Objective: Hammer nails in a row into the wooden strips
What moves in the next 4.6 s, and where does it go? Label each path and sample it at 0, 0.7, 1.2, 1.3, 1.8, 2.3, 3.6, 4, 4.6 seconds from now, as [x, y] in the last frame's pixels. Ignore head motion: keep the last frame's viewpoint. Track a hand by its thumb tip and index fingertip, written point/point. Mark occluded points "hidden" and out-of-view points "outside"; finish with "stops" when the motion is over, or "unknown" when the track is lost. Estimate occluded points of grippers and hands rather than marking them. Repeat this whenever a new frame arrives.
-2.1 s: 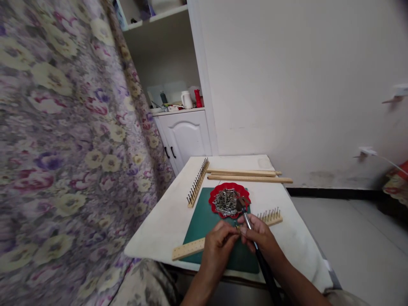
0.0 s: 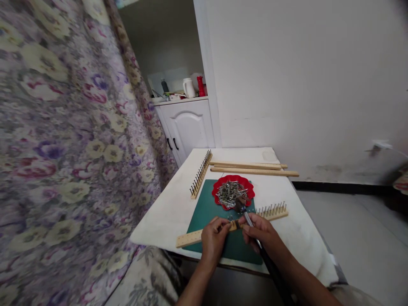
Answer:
claw hammer with black handle: [257, 241] [251, 248] [250, 248] [250, 249] [267, 230] [266, 224] [267, 230] [263, 234] [259, 237]
steel nail: hidden hidden hidden hidden hidden hidden [219, 195] [223, 218] [226, 221]
left hand: [229, 224]/[231, 228] [228, 225]/[230, 230] [228, 226]/[230, 232] [228, 225]/[230, 231] [219, 217]/[221, 218] [237, 184]/[239, 186] [220, 195]/[221, 195] [223, 219]/[224, 221] [224, 221]/[226, 223]
right hand: [243, 224]/[242, 224] [237, 229]/[235, 234] [237, 230]/[234, 234] [236, 230]/[234, 236] [258, 210]/[253, 213] [257, 206]/[254, 210] [258, 208]/[252, 212] [255, 212]/[247, 218] [249, 214]/[244, 222]

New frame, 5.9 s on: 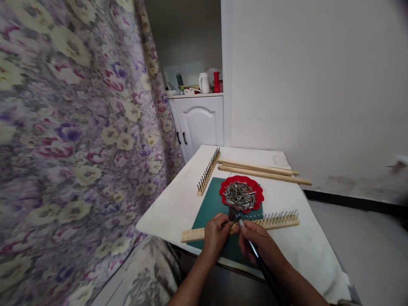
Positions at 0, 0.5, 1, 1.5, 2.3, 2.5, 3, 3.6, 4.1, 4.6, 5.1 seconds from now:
claw hammer with black handle: [252, 247] [273, 240] [292, 233] [301, 227] [292, 227] [285, 230] [281, 236] [278, 246] [282, 245] [279, 246] [265, 252]
steel nail: hidden hidden hidden hidden hidden [244, 181] [260, 214] [258, 230] [234, 224] stops
left hand: [230, 223]/[231, 230] [227, 231]/[227, 224] [229, 237]/[228, 228] [246, 195]/[247, 197] unknown
right hand: [240, 227]/[237, 233] [264, 216]/[257, 221] [283, 209]/[275, 210] [296, 204]/[286, 206] [287, 204]/[279, 207] [276, 206]/[272, 209] [268, 213]/[265, 211] [263, 224]/[260, 222] [268, 221]/[266, 221] [264, 223]/[263, 223] [253, 228]/[247, 234]

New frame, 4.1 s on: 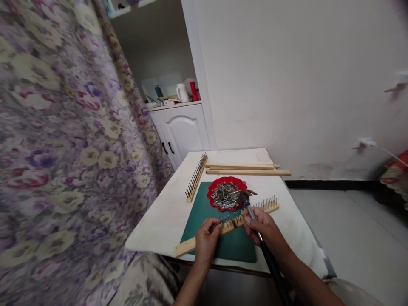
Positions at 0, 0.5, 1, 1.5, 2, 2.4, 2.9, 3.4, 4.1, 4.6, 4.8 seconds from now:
claw hammer with black handle: [259, 235] [257, 236] [246, 244] [241, 244] [242, 245] [251, 235] [261, 224] [261, 225] [254, 232] stops
steel nail: hidden hidden hidden hidden hidden hidden [232, 190] [221, 190] [235, 224] [213, 220] [215, 223]
left hand: [221, 224]/[222, 227] [223, 226]/[224, 230] [224, 226]/[225, 231] [223, 227]/[223, 234] [223, 228]/[224, 234] [219, 226]/[220, 228] [231, 192]/[231, 191] [223, 189]/[222, 192] [234, 224]/[233, 227] [217, 221]/[216, 222] [215, 222]/[214, 223]
right hand: [245, 215]/[246, 215] [243, 218]/[244, 218] [234, 224]/[231, 231] [229, 228]/[228, 235] [230, 227]/[228, 234] [241, 216]/[237, 223] [254, 204]/[250, 209] [250, 205]/[248, 210] [241, 218]/[239, 216] stops

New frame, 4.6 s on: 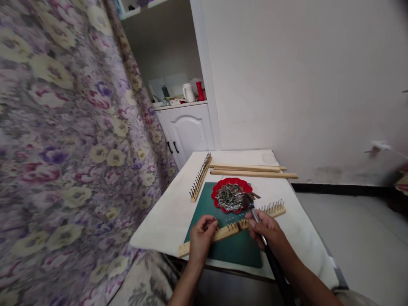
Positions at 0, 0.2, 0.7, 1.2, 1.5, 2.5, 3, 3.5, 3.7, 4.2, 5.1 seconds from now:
claw hammer with black handle: [263, 237] [260, 236] [259, 240] [246, 246] [240, 246] [246, 241] [272, 227] [271, 224] [271, 224] [269, 229] [261, 238]
steel nail: [217, 222] [219, 225] [222, 227] [223, 228] [223, 229] [222, 230] hidden hidden hidden hidden hidden
steel nail: hidden hidden hidden hidden hidden hidden hidden hidden hidden [228, 200] [244, 229]
left hand: [221, 223]/[220, 224] [219, 223]/[218, 225] [221, 226]/[222, 229] [222, 227]/[223, 231] [221, 229]/[222, 233] [220, 230]/[222, 231] [221, 208]/[225, 208] unknown
right hand: [247, 220]/[246, 219] [248, 219]/[247, 219] [245, 222]/[244, 222] [236, 226]/[232, 233] [227, 226]/[225, 234] [237, 221]/[232, 228] [264, 206]/[258, 208] [265, 203]/[258, 206] [264, 204]/[258, 207] [261, 206]/[255, 211] [245, 222]/[246, 219]

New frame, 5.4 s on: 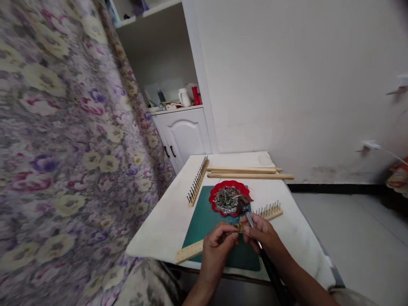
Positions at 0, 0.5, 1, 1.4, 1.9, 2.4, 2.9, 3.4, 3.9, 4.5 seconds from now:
claw hammer with black handle: [258, 241] [253, 242] [257, 243] [255, 244] [254, 247] [243, 253] [241, 255] [245, 250] [267, 234] [271, 226]
steel nail: [240, 232] [237, 235] [219, 232] [223, 234] [224, 234] [224, 235] [224, 237] [223, 236] hidden hidden
left hand: [237, 234]/[238, 234] [236, 237]/[237, 241] [218, 232]/[219, 237] [222, 233]/[223, 240] [222, 233]/[224, 239] [222, 235]/[223, 242] [222, 237]/[223, 244] [222, 237]/[224, 241] [216, 245]/[215, 238] [213, 229]/[214, 226]
right hand: [243, 225]/[242, 223] [238, 230]/[240, 228] [241, 225]/[242, 225] [240, 228]/[241, 228] [239, 230]/[238, 231] [231, 238]/[229, 244] [229, 239]/[225, 244] [233, 234]/[229, 239] [257, 213]/[251, 215] [264, 206]/[257, 209]

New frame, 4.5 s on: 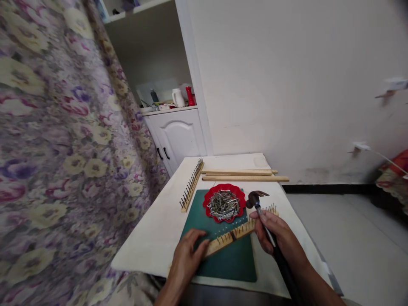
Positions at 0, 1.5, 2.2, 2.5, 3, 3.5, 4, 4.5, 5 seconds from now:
claw hammer with black handle: [269, 235] [263, 233] [255, 239] [251, 242] [238, 258] [236, 272] [244, 266] [235, 271] [229, 268]
steel nail: hidden hidden [229, 196] [221, 194] [219, 238] [219, 273] [213, 241] stops
right hand: [261, 214]/[254, 217] [256, 212]/[251, 216] [247, 217]/[243, 221] [240, 221]/[240, 222] [222, 238]/[226, 232] [224, 256]/[225, 253] [235, 243]/[231, 248] [225, 251]/[223, 257] [217, 247]/[216, 252]

